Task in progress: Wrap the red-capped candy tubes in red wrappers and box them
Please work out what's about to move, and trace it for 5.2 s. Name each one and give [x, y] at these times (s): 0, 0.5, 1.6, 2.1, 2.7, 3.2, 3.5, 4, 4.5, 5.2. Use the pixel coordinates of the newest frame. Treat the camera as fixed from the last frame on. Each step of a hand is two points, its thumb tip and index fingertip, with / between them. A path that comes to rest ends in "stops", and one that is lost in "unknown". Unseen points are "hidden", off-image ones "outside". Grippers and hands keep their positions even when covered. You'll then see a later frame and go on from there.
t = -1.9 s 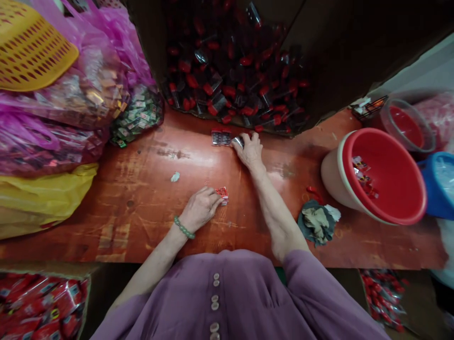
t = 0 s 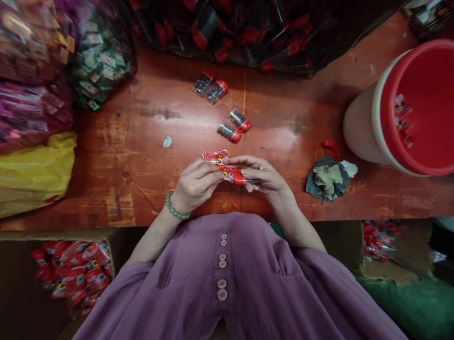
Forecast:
red-capped candy tube: [245, 178] [240, 177] [227, 167] [219, 162] [212, 161] [189, 184] [64, 269] hidden hidden hidden
red-capped candy tube: [229, 132] [229, 132] [229, 132] [229, 132] [229, 132] [229, 132] [229, 132] [229, 132] [229, 132] [250, 146]
red printed wrapper: [228, 175] [229, 175] [197, 155] [193, 147] [200, 152] [182, 181] [59, 271] hidden hidden hidden
left hand: [222, 176]/[226, 178] [227, 182]/[235, 178] [211, 161]/[212, 160] [210, 157]/[212, 157] [206, 158]/[208, 156] [194, 188]/[194, 183] [97, 273]/[83, 271] [208, 184]/[209, 169] [214, 163]/[216, 168] [216, 162]/[217, 165]
right hand: [241, 173]/[230, 161] [235, 172]/[232, 168] [223, 172]/[219, 160] [213, 169]/[215, 159] [207, 173]/[224, 157] [202, 201]/[214, 184] [215, 174]/[216, 160] [223, 168]/[214, 166] [232, 138]/[227, 130] [247, 148]/[249, 144]

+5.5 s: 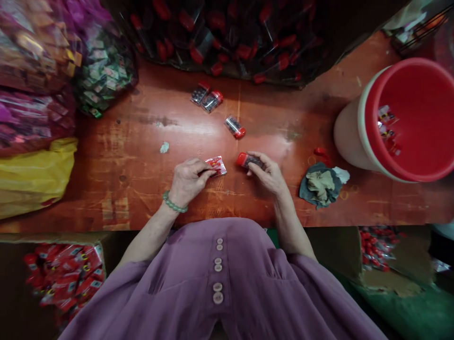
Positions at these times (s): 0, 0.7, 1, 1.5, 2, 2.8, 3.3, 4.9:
red-capped candy tube: [250, 161] [239, 174] [233, 175] [229, 184] [222, 178] [212, 168] [206, 168] [92, 245]
red printed wrapper: [213, 166] [215, 174] [212, 177] [208, 185] [206, 176] [190, 160] [183, 159] [83, 248]
stack of red wrappers: [217, 166] [211, 165] [211, 165] [211, 165] [211, 165] hidden hidden [208, 170]
left hand: [215, 170]/[216, 172] [218, 181]/[216, 178] [217, 182]/[216, 178] [217, 184]/[217, 184] [218, 174]/[215, 174] [203, 165]/[204, 166] [197, 167]/[197, 166] [121, 237]/[123, 243]
right hand: [248, 164]/[245, 154] [241, 178]/[235, 167] [236, 179]/[228, 171] [228, 188]/[217, 180] [219, 184]/[208, 173] [209, 174]/[204, 161] [200, 173]/[200, 159] [202, 192]/[203, 180]

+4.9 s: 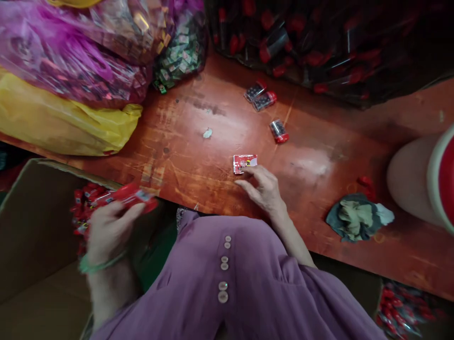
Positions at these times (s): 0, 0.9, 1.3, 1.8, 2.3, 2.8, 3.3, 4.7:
red-capped candy tube: [279, 131] [279, 131] [279, 131] [276, 128] [296, 155] [279, 174] [268, 179] [257, 179]
red printed wrapper: hidden hidden hidden hidden [250, 160] [250, 170] [243, 177] [242, 176]
stack of red wrappers: [245, 163] [245, 163] [254, 159] [251, 162] [252, 164] [250, 159] stops
left hand: [157, 198]/[157, 204] [259, 236]/[264, 233] [250, 169]/[258, 162] [250, 166]/[246, 168] [247, 161]/[248, 165] [252, 173]/[252, 173] [251, 182]/[253, 180] [248, 181]/[250, 178]
right hand: [234, 183]/[237, 172] [255, 172]/[250, 168] [255, 170]/[250, 169] [268, 131]/[276, 121] [291, 152]/[297, 155] [273, 177]/[274, 174] [262, 181]/[266, 181] [250, 182]/[250, 179]

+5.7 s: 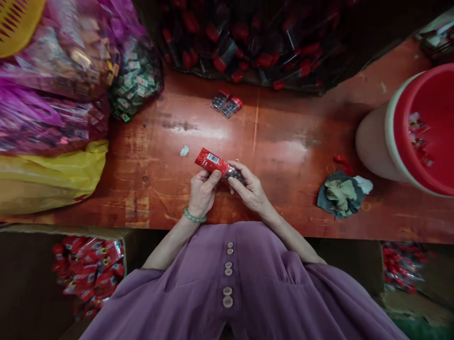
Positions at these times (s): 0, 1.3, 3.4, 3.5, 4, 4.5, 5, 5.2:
red-capped candy tube: [231, 107] [231, 107] [231, 107] [231, 107] [231, 107] [231, 107] [225, 124] [238, 133]
grey-green crumpled rag: [340, 195] [340, 195] [340, 194] [335, 194] [327, 190] [321, 194] stops
right hand: [228, 179]/[225, 163] [221, 182]/[220, 178] [331, 190]/[328, 187] [327, 190]/[325, 190] [321, 201]/[315, 194] [288, 152]/[286, 156] [216, 123]/[219, 117] [234, 136]/[232, 134]

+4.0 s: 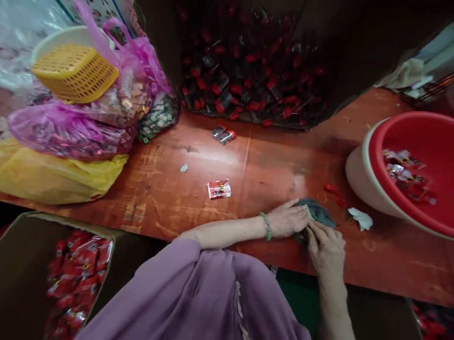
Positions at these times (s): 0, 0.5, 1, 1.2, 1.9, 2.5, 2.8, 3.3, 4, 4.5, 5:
red-capped candy tube: [228, 137] [228, 137] [222, 149] [232, 157] [247, 173] [233, 183] [241, 184] [240, 191] [233, 198] [235, 207] [236, 208]
red printed wrapper: hidden hidden hidden hidden hidden hidden hidden [219, 185] [216, 185] [219, 193] [218, 199]
left hand: [304, 222]/[309, 218] [235, 197]/[235, 185] [226, 193]/[230, 187] [226, 193]/[228, 193] [222, 187]/[222, 190] [219, 184]/[218, 188] [216, 187]/[221, 185] [214, 185]/[215, 188] [217, 194]/[220, 194] [217, 201]/[220, 200] [217, 202]/[217, 205]
right hand: [308, 228]/[305, 221] [268, 174]/[269, 178] [214, 148]/[218, 144] [227, 159]/[226, 158] [241, 175]/[241, 163] [232, 186]/[228, 176] [236, 187]/[237, 176] [235, 191]/[234, 183] [229, 196]/[230, 190] [233, 200]/[228, 192] [233, 201]/[228, 195]

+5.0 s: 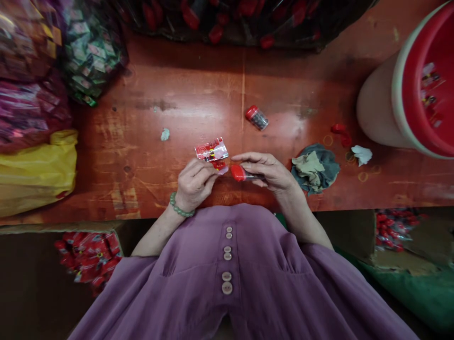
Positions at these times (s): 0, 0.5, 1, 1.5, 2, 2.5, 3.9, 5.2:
red-capped candy tube: [244, 173] [241, 180] [239, 177] [237, 180] [225, 166] [218, 165] hidden hidden
red printed wrapper: [220, 167] [222, 171] [225, 176] [229, 179] [202, 162] [195, 161] hidden hidden
left hand: [220, 171]/[220, 174] [221, 177]/[224, 178] [223, 182]/[229, 179] [226, 184]/[235, 182] [205, 171]/[212, 167] [209, 165]/[209, 163] [132, 246]/[127, 245] [211, 155]/[215, 156]
right hand: [241, 167]/[232, 160] [239, 174]/[227, 165] [234, 172]/[226, 171] [230, 171]/[225, 171] [221, 165]/[215, 158] [217, 172]/[213, 162] [221, 158]/[216, 153] [183, 32]/[180, 0]

